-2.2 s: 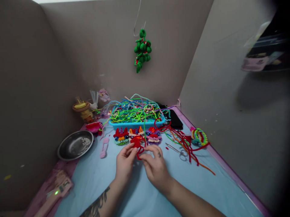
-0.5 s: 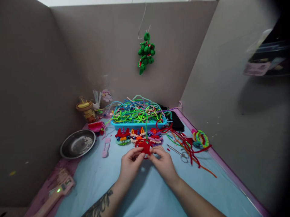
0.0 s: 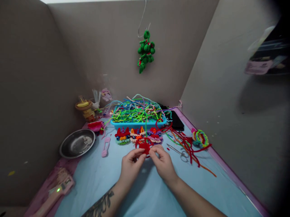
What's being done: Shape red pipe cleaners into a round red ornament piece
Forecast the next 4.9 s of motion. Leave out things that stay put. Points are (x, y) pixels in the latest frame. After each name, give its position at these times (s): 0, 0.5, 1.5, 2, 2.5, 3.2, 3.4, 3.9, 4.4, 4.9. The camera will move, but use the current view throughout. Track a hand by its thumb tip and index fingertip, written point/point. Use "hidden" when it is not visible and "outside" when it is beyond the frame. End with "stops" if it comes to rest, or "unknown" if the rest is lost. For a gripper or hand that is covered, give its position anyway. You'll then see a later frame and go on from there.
round red pipe cleaner ornament: (144, 148) (146, 145) (147, 152) (150, 145) (145, 145) (144, 147) (144, 147) (147, 148) (150, 144) (148, 147)
left hand: (145, 155)/(144, 151) (146, 154)/(141, 142) (148, 155)/(143, 145) (143, 152)/(136, 140) (146, 153)/(136, 140) (146, 152)/(135, 140) (146, 151)/(135, 140) (146, 153)/(144, 145) (139, 149)/(136, 143) (135, 147)/(136, 149)
right hand: (151, 150)/(150, 157) (150, 151)/(149, 151) (151, 149)/(153, 151) (155, 144)/(156, 152) (150, 149)/(150, 155) (150, 150)/(150, 156) (149, 150)/(150, 157) (151, 148)/(153, 156) (157, 145)/(157, 152) (155, 147)/(157, 156)

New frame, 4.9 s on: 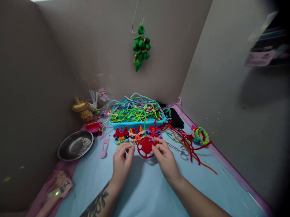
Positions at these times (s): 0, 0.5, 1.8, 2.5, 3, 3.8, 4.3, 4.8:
round red pipe cleaner ornament: (146, 147) (146, 147) (141, 149) (141, 150) (142, 150) (140, 149) stops
left hand: (133, 147)/(134, 149) (128, 143)/(127, 139) (143, 154)/(137, 141) (143, 158)/(140, 144) (143, 158)/(141, 143) (145, 152)/(138, 141) (144, 152)/(139, 143) (143, 151)/(137, 141)
right hand: (153, 146)/(156, 155) (152, 148)/(154, 155) (153, 148)/(149, 143) (149, 150)/(150, 149) (151, 155)/(149, 157) (152, 153)/(149, 148) (150, 153)/(147, 154) (148, 157)/(147, 156)

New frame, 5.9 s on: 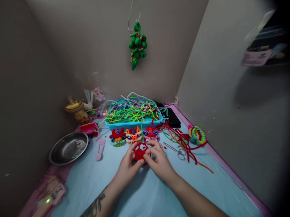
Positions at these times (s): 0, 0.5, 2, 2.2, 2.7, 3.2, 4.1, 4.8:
round red pipe cleaner ornament: (141, 153) (138, 153) (140, 152) (139, 152) (140, 154) (140, 158) (141, 160) (139, 155)
left hand: (145, 159)/(138, 144) (137, 151)/(135, 143) unknown
right hand: (146, 155)/(146, 158) (144, 156)/(145, 154) (145, 153)/(146, 157) (144, 154)/(146, 159) (147, 150)/(147, 153) (146, 155)/(145, 157) (144, 159)/(145, 163) (143, 160)/(142, 155)

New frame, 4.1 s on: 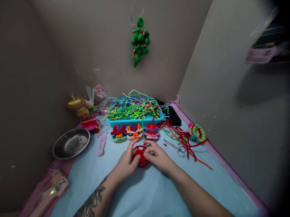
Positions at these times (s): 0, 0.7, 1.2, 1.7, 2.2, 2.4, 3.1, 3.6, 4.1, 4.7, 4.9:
round red pipe cleaner ornament: (141, 156) (139, 151) (141, 153) (144, 146) (144, 147) (143, 148) (141, 151) (139, 147) (141, 151) (140, 147) (140, 148)
left hand: (141, 156)/(139, 140) (138, 151)/(136, 139) (140, 154)/(138, 140) (132, 145)/(131, 137) (138, 151)/(138, 140) (139, 153)/(143, 147) (142, 153)/(141, 141) (139, 147)/(132, 137) (143, 153)/(137, 139) (145, 153)/(135, 138) (145, 155)/(137, 138)
right hand: (144, 155)/(145, 158) (143, 156)/(142, 151) (146, 155)/(146, 157) (148, 145)/(149, 150) (147, 146)/(149, 152) (146, 147)/(149, 153) (143, 152)/(146, 157) (145, 153)/(143, 153) (147, 150)/(147, 153) (146, 151)/(146, 153) (146, 152)/(147, 155)

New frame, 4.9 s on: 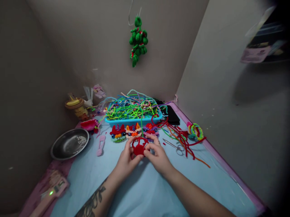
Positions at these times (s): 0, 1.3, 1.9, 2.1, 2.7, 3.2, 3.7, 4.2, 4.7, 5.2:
round red pipe cleaner ornament: (140, 147) (139, 146) (139, 147) (139, 146) (140, 145) (140, 145) (140, 145) (139, 143) (134, 142) (132, 142)
left hand: (144, 154)/(136, 138) (142, 152)/(134, 138) (143, 154)/(134, 139) (141, 151)/(131, 137) (142, 152)/(133, 136) (138, 148)/(134, 138) (135, 147)/(132, 136) (137, 150)/(137, 141) (132, 145)/(131, 138) (132, 146)/(131, 139)
right hand: (145, 151)/(146, 154) (146, 149)/(143, 150) (145, 151)/(144, 154) (145, 149)/(142, 149) (145, 148)/(146, 152) (146, 147)/(145, 143) (144, 148)/(144, 149) (141, 149)/(141, 151) (170, 132)/(168, 130) (167, 121)/(166, 121)

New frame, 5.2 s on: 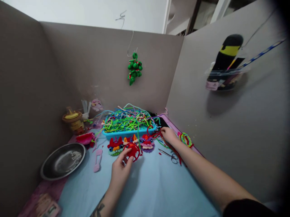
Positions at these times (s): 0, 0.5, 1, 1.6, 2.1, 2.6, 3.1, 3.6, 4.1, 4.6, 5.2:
round red pipe cleaner ornament: (132, 153) (134, 153) (134, 153) (135, 153) (136, 153) (138, 154) (140, 156) stops
long red pipe cleaner: hidden hidden (171, 140) (185, 123) (167, 150) (166, 151) (170, 159) stops
left hand: (133, 156)/(131, 150) (135, 160)/(135, 152) (135, 160)/(135, 152) (136, 160)/(136, 153) (135, 156)/(137, 159) (136, 157)/(138, 158) (139, 160)/(137, 158) stops
right hand: (161, 131)/(161, 131) (161, 131)/(161, 128) (163, 138)/(163, 136) (178, 125)/(175, 125) (148, 149)/(144, 150) (148, 154)/(144, 154) (148, 155)/(146, 158) stops

